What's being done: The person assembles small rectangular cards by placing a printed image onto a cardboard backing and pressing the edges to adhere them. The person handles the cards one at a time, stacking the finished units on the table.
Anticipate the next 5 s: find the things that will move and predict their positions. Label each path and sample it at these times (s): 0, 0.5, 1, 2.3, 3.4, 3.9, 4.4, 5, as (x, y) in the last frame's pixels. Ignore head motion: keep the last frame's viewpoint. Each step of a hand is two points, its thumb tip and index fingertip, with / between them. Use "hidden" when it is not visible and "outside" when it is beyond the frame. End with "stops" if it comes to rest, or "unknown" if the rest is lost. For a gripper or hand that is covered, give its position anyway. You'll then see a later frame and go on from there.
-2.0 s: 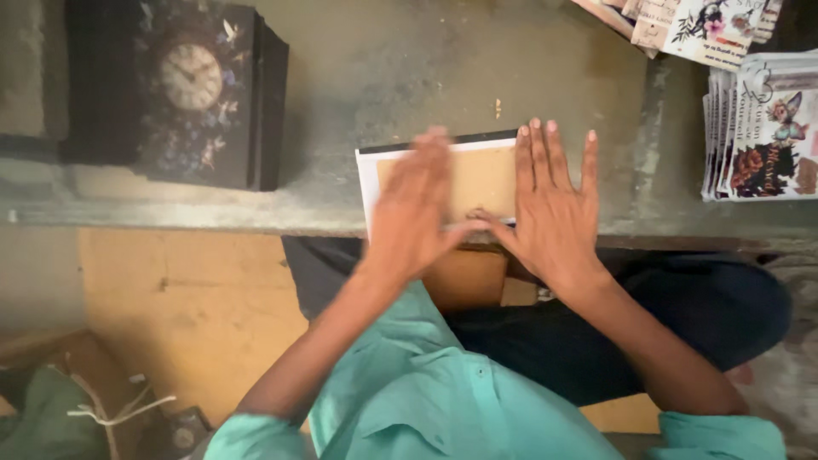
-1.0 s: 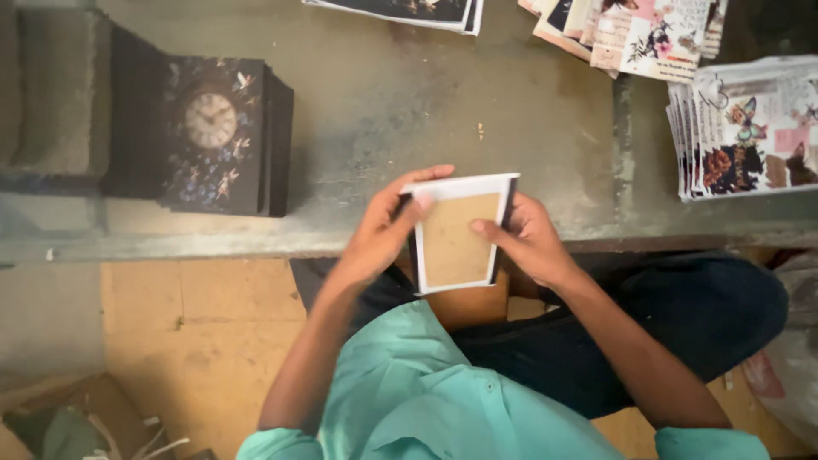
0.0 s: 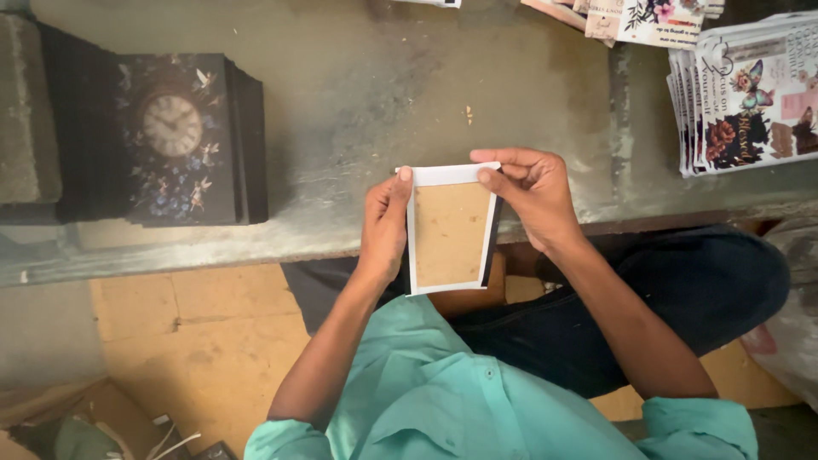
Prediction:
clock-print card with cardboard backing: (451, 231) (452, 226) (443, 209) (437, 217) (431, 214) (494, 61) (468, 202) (472, 210)
left hand: (404, 170)/(428, 202) (415, 172)/(445, 173) (424, 141)/(434, 123) (434, 37)/(433, 18) (483, 58)/(477, 26) (412, 139)/(409, 99) (423, 143)/(446, 161) (442, 162)/(453, 162)
right hand: (480, 174)/(474, 153) (482, 172)/(480, 138) (473, 151)/(471, 101) (447, 206)/(434, 147) (436, 233)/(509, 118) (536, 151)/(618, 95) (529, 139)/(500, 144) (505, 156)/(501, 139)

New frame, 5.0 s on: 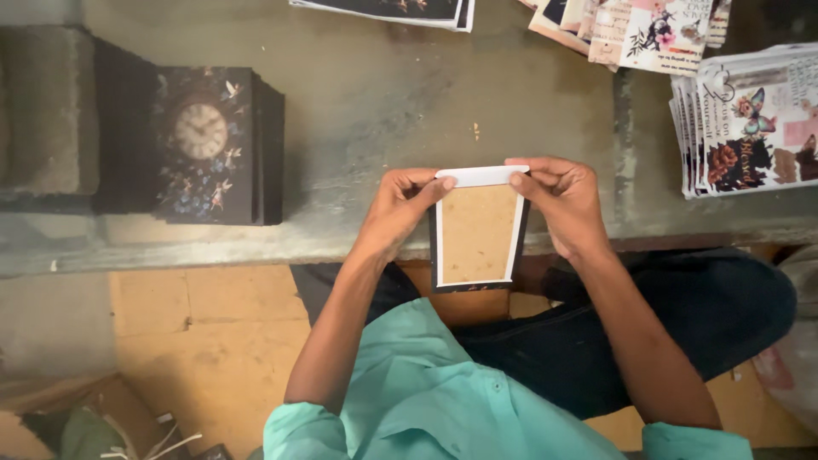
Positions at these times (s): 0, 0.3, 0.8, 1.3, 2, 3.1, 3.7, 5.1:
clock-print card with cardboard backing: (478, 230) (463, 225) (456, 237) (455, 236) (449, 230) (191, 136) (194, 143) (215, 146)
clock-print card with cardboard backing: (383, 9) (383, 9) (383, 9) (383, 9) (383, 9) (383, 9) (383, 9) outside
left hand: (451, 183)/(462, 184) (437, 170)/(443, 159) (443, 215)/(453, 189) (429, 104)/(427, 89) (525, 101)/(549, 59) (156, 198)/(152, 188) (232, 192)/(180, 175) outside
right hand: (512, 180)/(509, 164) (505, 184)/(503, 158) (474, 226)/(489, 157) (464, 231)/(455, 191) (456, 229)/(550, 150) (484, 200)/(500, 155) (521, 203)/(479, 167) (502, 196)/(500, 166)

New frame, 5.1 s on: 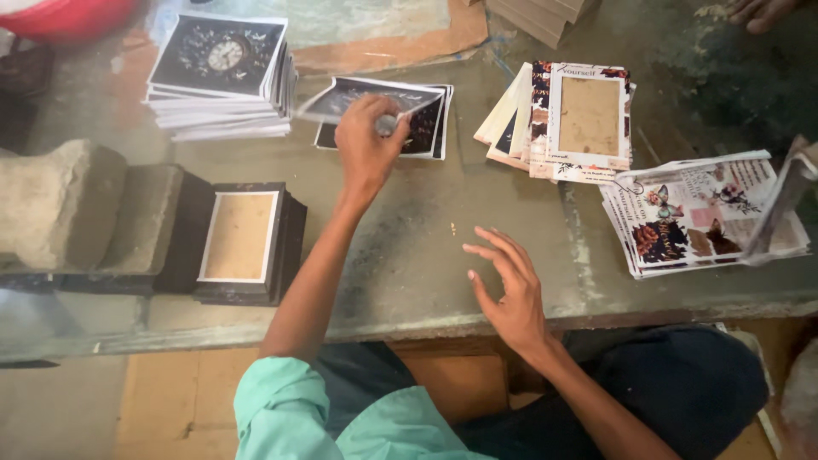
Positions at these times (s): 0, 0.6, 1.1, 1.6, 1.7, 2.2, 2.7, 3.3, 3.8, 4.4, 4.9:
clock-print card with cardboard backing: (371, 105) (449, 248) (431, 300) (434, 295) (435, 295) (434, 293) (441, 299) (425, 299) (439, 287) (437, 297) (458, 274)
left hand: (404, 112)/(394, 110) (368, 187)/(386, 194) (398, 282)/(417, 266) (406, 280)/(417, 253) (413, 287)/(424, 259) (413, 294)/(422, 273) (419, 286)/(426, 263) (396, 324)/(355, 267) (459, 313)/(421, 249) (429, 271)/(415, 244) (410, 299)/(415, 294)
right hand: (474, 275)/(469, 249) (487, 305)/(482, 280) (464, 293)/(467, 267) (472, 278)/(463, 258) (476, 283)/(463, 263) (438, 299)/(437, 267) (452, 305)/(484, 251) (440, 311)/(468, 256) (437, 303)/(452, 259) (432, 324)/(456, 254) (487, 298)/(491, 272)

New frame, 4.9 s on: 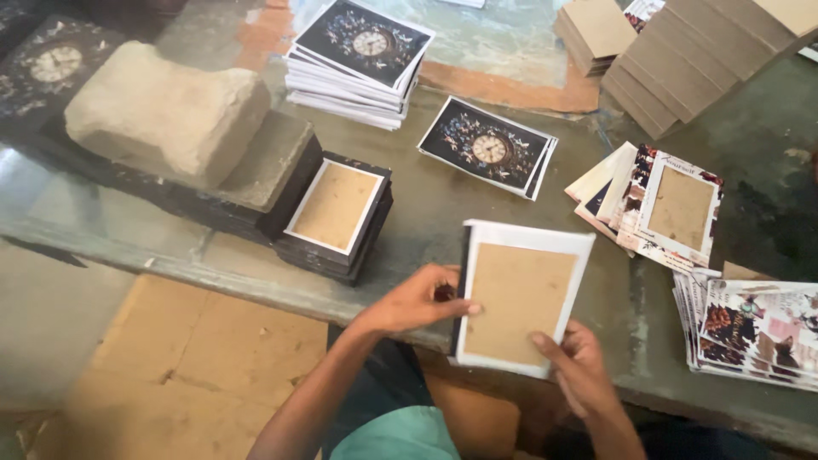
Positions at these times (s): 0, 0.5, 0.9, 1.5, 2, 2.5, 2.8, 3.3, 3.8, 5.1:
clock-print card with cardboard backing: (519, 302) (494, 331) (508, 309) (503, 300) (489, 302) (502, 315) (500, 322) (505, 324) (497, 329) (494, 336)
left hand: (482, 310)/(484, 307) (476, 316)/(504, 294) (482, 295)/(500, 270) (452, 285)/(469, 267) (488, 260)/(466, 249) (482, 272)/(490, 284) (477, 264)/(487, 287) (489, 269)/(494, 267) (495, 303)/(507, 275) (564, 246)/(565, 231)
right hand: (534, 333)/(537, 311) (519, 318)/(524, 295) (537, 298)/(531, 276) (516, 318)/(565, 274) (476, 340)/(530, 271) (547, 293)/(530, 288) (550, 285)/(529, 292) (538, 291)/(529, 277) (517, 308)/(533, 268) (489, 350)/(580, 279)

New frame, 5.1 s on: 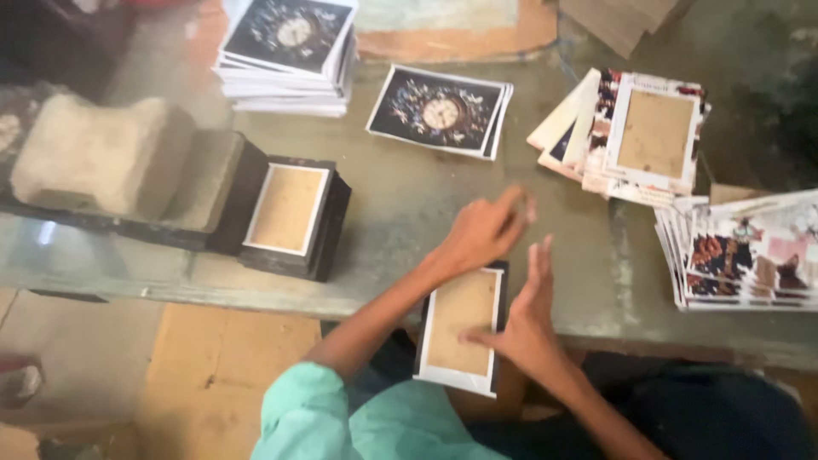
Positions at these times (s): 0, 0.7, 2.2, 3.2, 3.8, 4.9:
clock-print card with cardboard backing: (461, 327) (498, 290) (484, 302) (490, 300) (472, 320) (473, 318)
left hand: (524, 223)/(525, 207) (465, 245)/(481, 252) (445, 219)/(485, 246) (457, 247)/(468, 266) (447, 294)/(459, 255) (508, 241)/(527, 210)
right hand: (460, 342)/(538, 254) (515, 285)/(515, 266) (520, 262)/(508, 250) (522, 262)/(512, 248) (507, 278)/(510, 273) (476, 313)/(533, 251)

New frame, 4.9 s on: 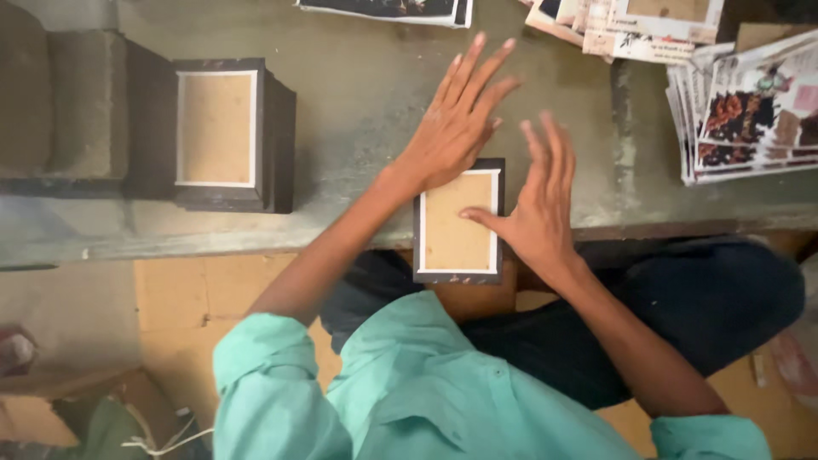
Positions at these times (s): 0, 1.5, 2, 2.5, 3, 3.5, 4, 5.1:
clock-print card with cardboard backing: (459, 221) (211, 119) (227, 136) stops
clock-print card with cardboard backing: (381, 8) (381, 8) (381, 8) outside (515, 156) (447, 279) (447, 279) (465, 243)
left hand: (495, 122)/(518, 77) (272, 189)/(224, 128) outside outside (442, 36)/(441, 41) (394, 101)/outside unknown
right hand: (463, 216)/(527, 133) (517, 186)/(514, 176) (496, 204)/(538, 125) (503, 192)/(541, 122) (553, 183)/(588, 108) (626, 121)/(628, 67) (782, 81)/(654, 48) (537, 215)/(540, 203)

